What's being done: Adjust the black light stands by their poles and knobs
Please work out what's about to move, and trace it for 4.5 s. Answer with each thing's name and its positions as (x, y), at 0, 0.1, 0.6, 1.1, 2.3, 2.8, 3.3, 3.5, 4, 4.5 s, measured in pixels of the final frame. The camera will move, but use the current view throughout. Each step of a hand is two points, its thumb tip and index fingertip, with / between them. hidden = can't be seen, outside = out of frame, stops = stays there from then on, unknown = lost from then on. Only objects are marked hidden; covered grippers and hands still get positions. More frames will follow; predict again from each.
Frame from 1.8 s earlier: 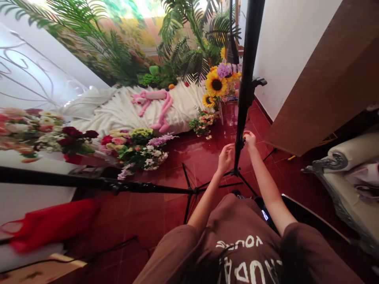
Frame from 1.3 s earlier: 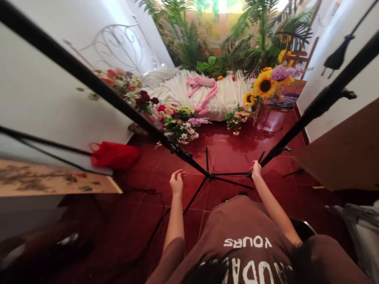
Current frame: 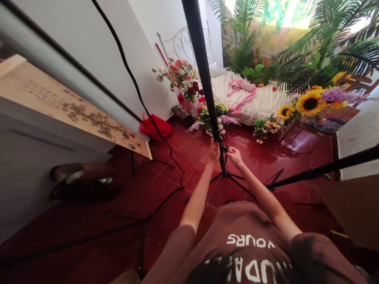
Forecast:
black light stand: (320, 170) (320, 170) (320, 170) (320, 170) (320, 170) (320, 170) (320, 170) (320, 170) (369, 149) (369, 148)
black light stand: (214, 126) (215, 126) (215, 125) (212, 118) (213, 119) (214, 122) (212, 125) stops
left hand: (219, 140)/(222, 138) (220, 141)/(221, 139) (219, 138)/(218, 138) (213, 121)/(217, 119) (214, 124)/(219, 126) (222, 155)/(217, 148) (264, 166)/(263, 163) (298, 164)/(298, 161) (332, 168)/(329, 170) (331, 168)/(327, 170)
right hand: (226, 153)/(232, 153) (230, 153)/(235, 155) (226, 155)/(229, 147) (226, 157)/(225, 147) (224, 145)/(222, 154) (228, 162)/(227, 166) (273, 171)/(270, 173) (315, 177)/(307, 178) (329, 176)/(326, 175) (331, 178)/(327, 174)

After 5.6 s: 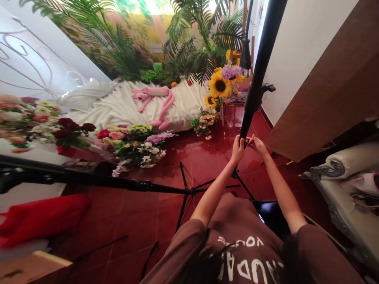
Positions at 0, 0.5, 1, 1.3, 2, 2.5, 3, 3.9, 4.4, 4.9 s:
black light stand: (249, 110) (250, 111) (249, 115) stops
left hand: (243, 138)/(245, 139) (243, 138)/(245, 139) (248, 143)/(244, 136) (249, 145)/(243, 135) (246, 141)/(245, 139) stops
right hand: (254, 134)/(250, 143) (246, 104)/(254, 89) (240, 111)/(245, 105) (237, 132)/(241, 128) (246, 141)/(248, 136) (249, 139)/(249, 138) (246, 138)/(248, 134) (250, 138)/(253, 135) (248, 136)/(250, 134) (243, 136)/(245, 134)

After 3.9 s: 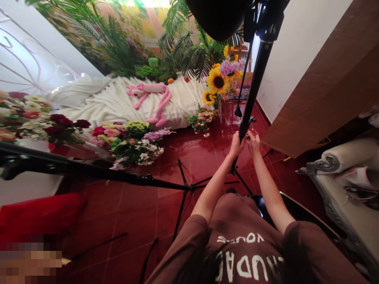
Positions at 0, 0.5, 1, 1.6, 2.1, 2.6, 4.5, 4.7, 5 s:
black light stand: (248, 112) (248, 111) (247, 112) (245, 130) stops
black light stand: (98, 174) (98, 174) (98, 174) (98, 174) (98, 174) (73, 170) (44, 190) (59, 181) (60, 185)
left hand: (246, 136)/(245, 134) (246, 136)/(244, 134) (246, 136)/(244, 134) (184, 182)/(185, 183) (113, 183)/(125, 174) (116, 179)/(130, 175) unknown
right hand: (249, 132)/(252, 130) (248, 130)/(249, 129) (243, 131)/(244, 129) (239, 151)/(245, 145) (169, 176)/(169, 180) (145, 175)/(154, 179) (89, 189)/(94, 176) (103, 190)/(103, 176) (135, 188)/(129, 175)

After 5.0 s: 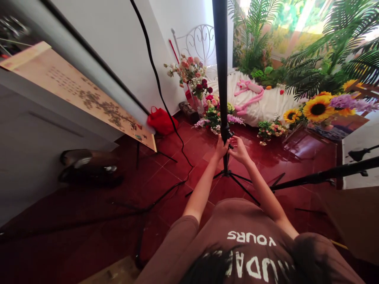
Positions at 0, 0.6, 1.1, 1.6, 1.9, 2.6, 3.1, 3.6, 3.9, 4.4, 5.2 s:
black light stand: (332, 172) (332, 172) (332, 172) (332, 172) (332, 172) (332, 172) (351, 158) (351, 157) (352, 158) (352, 158) (361, 157)
black light stand: (224, 122) (224, 123) (225, 124) (225, 126) (224, 125) (231, 129) stops
left hand: (229, 138)/(227, 133) (230, 138)/(226, 132) (231, 137)/(226, 131) (230, 136)/(226, 132) (226, 144)/(223, 140) (303, 175)/(302, 172) (329, 183)/(325, 174) (326, 182)/(322, 173) (327, 182)/(323, 173) (320, 181)/(322, 172) (325, 177)/(324, 173)
right hand: (228, 148)/(231, 138) (232, 146)/(233, 147) (231, 145)/(235, 143) (234, 146)/(235, 146) (250, 164)/(251, 163) (312, 195)/(310, 195) (332, 185)/(328, 179) (332, 184)/(329, 178) (322, 195)/(322, 188) (323, 171)/(325, 168) (365, 156)/(359, 151)

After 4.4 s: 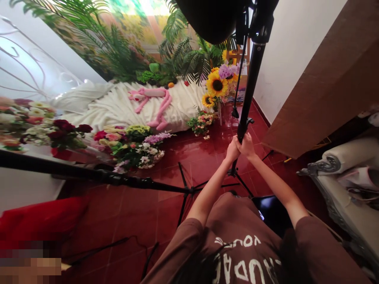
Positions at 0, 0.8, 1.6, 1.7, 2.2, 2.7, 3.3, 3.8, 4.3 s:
black light stand: (245, 113) (245, 110) (245, 110) (245, 109) (245, 110) (245, 110) (244, 110) (246, 112) (211, 161)
left hand: (241, 143)/(239, 135) (240, 139)/(240, 136) (240, 139)/(240, 135) (240, 139)/(240, 136) (240, 140)/(240, 136) (241, 140)/(240, 136) (241, 140)/(240, 136) (238, 148)/(236, 144) (168, 193)/(170, 196)
right hand: (234, 137)/(236, 133) (237, 112)/(237, 109) (248, 137)/(245, 133) (248, 136)/(245, 132) (243, 132)/(243, 133) (248, 134)/(246, 133) (249, 136)/(250, 138) (249, 131)/(252, 140) (249, 131)/(251, 141)

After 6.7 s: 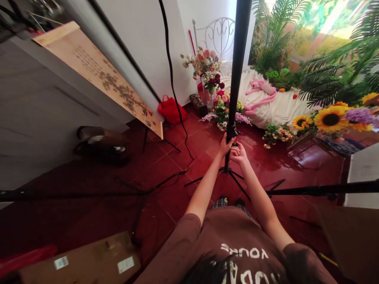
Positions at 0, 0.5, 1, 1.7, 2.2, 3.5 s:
black light stand: (232, 120) (231, 121) (231, 121) (232, 113) (230, 115) (233, 112)
left hand: (234, 137)/(231, 135) (232, 138)/(231, 138) (231, 139)/(231, 137) (233, 121)/(235, 122) (233, 119)/(235, 120) (229, 136)/(225, 127)
right hand: (236, 143)/(240, 150) (235, 144)/(239, 152) (231, 149)/(236, 152) (231, 150)/(234, 146) (232, 147)/(233, 149) (250, 171)/(248, 172)

